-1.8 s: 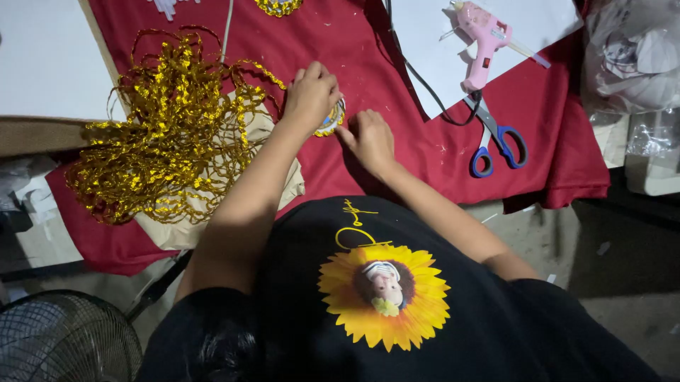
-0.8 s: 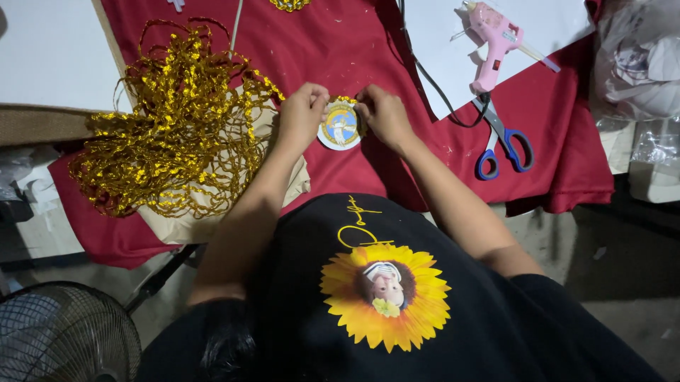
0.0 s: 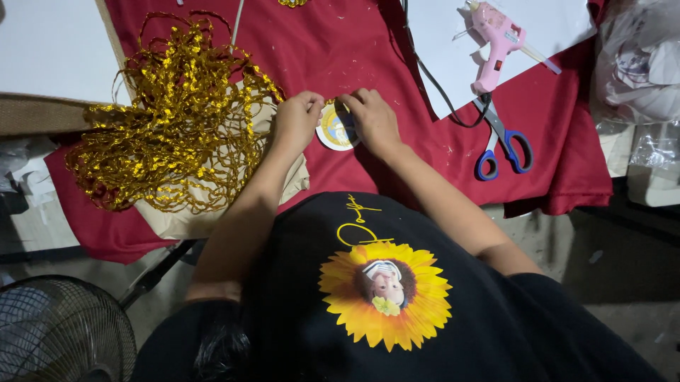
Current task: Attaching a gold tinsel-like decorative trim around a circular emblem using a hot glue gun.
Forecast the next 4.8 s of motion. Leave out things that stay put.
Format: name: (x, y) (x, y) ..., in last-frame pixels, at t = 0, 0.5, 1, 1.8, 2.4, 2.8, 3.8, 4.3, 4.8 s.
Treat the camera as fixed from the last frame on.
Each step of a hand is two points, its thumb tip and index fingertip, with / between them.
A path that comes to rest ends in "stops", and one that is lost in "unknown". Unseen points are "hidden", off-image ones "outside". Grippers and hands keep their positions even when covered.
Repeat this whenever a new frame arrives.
left hand: (321, 102)/(322, 101) (319, 105)/(320, 103) (320, 107)/(320, 105) (319, 108)/(319, 104) (320, 116)/(321, 110) stops
right hand: (353, 114)/(342, 97) (352, 116)/(338, 97) (353, 113)/(340, 97) (353, 119)/(334, 100) (353, 120)/(335, 101) (349, 119)/(336, 101) (344, 125)/(343, 119) (345, 134)/(339, 123) (341, 113)/(342, 110)

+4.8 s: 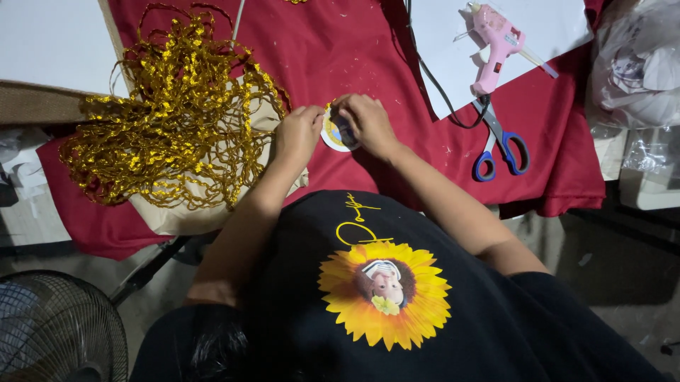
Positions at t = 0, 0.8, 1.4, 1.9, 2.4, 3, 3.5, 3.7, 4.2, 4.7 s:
left hand: (321, 118)/(322, 113) (318, 120)/(315, 118) (318, 122)/(319, 124) (319, 124)/(315, 125) (323, 131)/(320, 131) (323, 133)/(323, 125) (323, 131)/(323, 119) (318, 136)/(323, 121) (323, 128)/(313, 108) (324, 116)/(322, 110)
right hand: (341, 112)/(342, 108) (343, 133)/(336, 123) (339, 132)/(330, 120) (341, 132)/(329, 118) (342, 132)/(330, 119) (345, 133)/(331, 119) (336, 124)/(331, 116) (339, 107)/(339, 105) (378, 73)/(373, 81) (383, 96)/(380, 100)

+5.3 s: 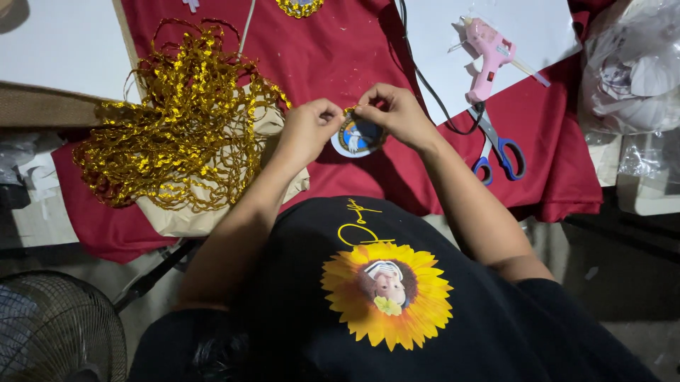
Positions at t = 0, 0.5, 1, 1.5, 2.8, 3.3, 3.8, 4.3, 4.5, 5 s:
round blue and white eagle emblem: (357, 134) (356, 135) (349, 133) (355, 146) (344, 145) (342, 140) (344, 139) (348, 136) (344, 129) (347, 130)
left hand: (341, 118)/(339, 115) (339, 108)/(337, 93) (332, 120)/(335, 112) (347, 123)/(347, 116) (344, 112)/(342, 120) (339, 107)/(337, 118) (336, 109)/(333, 119) (331, 107)/(335, 115) (323, 104)/(328, 109) (336, 107)/(338, 115)
right hand: (359, 110)/(361, 110) (369, 100)/(365, 104) (367, 100)/(361, 106) (355, 108)/(352, 107) (349, 105)/(343, 93) (375, 93)/(372, 104) (375, 98)/(367, 104) (424, 94)/(423, 97) (447, 98)/(450, 96) (379, 112)/(377, 105)

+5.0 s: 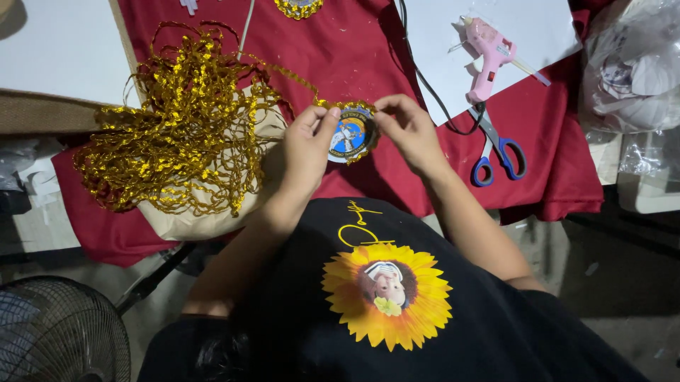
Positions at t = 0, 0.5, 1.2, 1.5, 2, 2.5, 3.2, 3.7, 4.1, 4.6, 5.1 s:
round blue and white eagle emblem: (347, 134) (350, 138) (369, 144) (387, 140) (413, 151) (412, 142) (414, 138) (411, 133) (410, 132) (408, 134) (408, 127)
tangled gold tinsel trim: (177, 126) (175, 127) (176, 125) (180, 129) (188, 133) (189, 134) (188, 134) (185, 133) stops
left hand: (335, 111)/(338, 118) (338, 115)/(341, 122) (341, 119)/(340, 120) (339, 141)/(337, 145) (391, 108)/(396, 95) (402, 107)/(403, 90) (403, 105)/(402, 91) (397, 105)/(404, 79) (394, 101)/(403, 80) (390, 97)/(396, 82) (395, 96)/(397, 74)
right hand: (379, 116)/(377, 109) (371, 115)/(367, 117) (427, 114)/(415, 111) (406, 114)/(402, 107) (429, 111)/(418, 105) (423, 106)/(412, 98) (421, 109)/(409, 102) (418, 104)/(409, 98) (420, 100)/(412, 91) (413, 108)/(404, 100) (413, 102)/(403, 96)

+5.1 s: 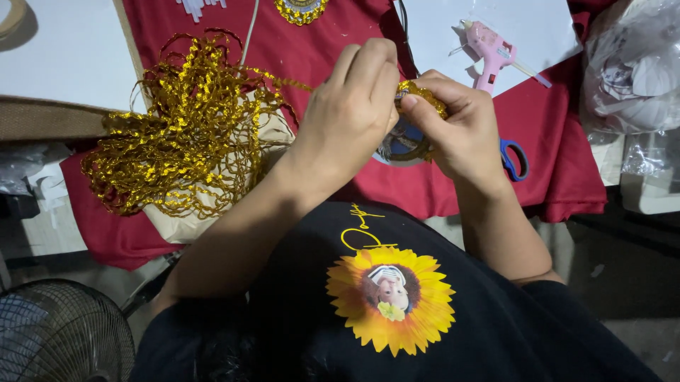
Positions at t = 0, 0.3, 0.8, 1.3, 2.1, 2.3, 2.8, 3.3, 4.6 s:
round blue and white eagle emblem: (403, 126) (402, 124) (400, 123) (400, 123) (398, 134) (393, 135) (391, 131) (392, 135) (384, 118)
left hand: (389, 96)/(389, 74) (387, 98)/(390, 70) (385, 98)/(387, 73) (376, 89)/(377, 60) (317, 66)/(287, 78) (377, 87)/(373, 66) (385, 97)/(380, 89) (387, 108)/(389, 87) (319, 108)/(311, 122)
right hand: (407, 102)/(398, 97) (403, 99)/(396, 94) (402, 98)/(395, 93) (405, 97)/(398, 91) (416, 101)/(409, 90) (409, 108)/(402, 95) (401, 108)/(393, 101) (406, 105)/(398, 96) (417, 89)/(408, 80)

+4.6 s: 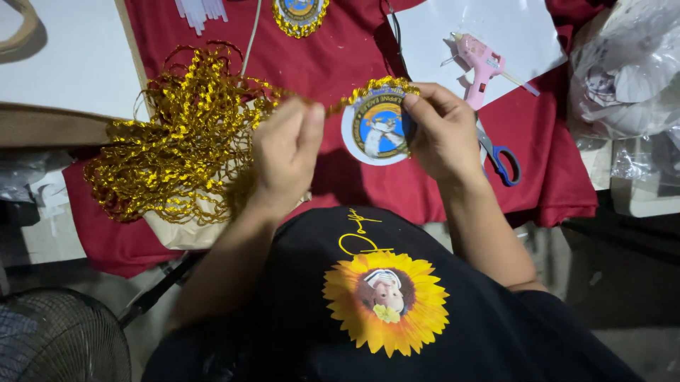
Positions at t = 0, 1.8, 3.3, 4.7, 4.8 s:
round blue and white eagle emblem: (380, 124) hidden (347, 125) (312, 135) (306, 129)
tangled gold tinsel trim: (183, 140) (183, 150) (213, 123) (185, 146) (184, 142)
right hand: (412, 97)/(403, 88) outside (409, 117)/(401, 98) (349, 105)/(348, 111) (352, 99)/(353, 101)

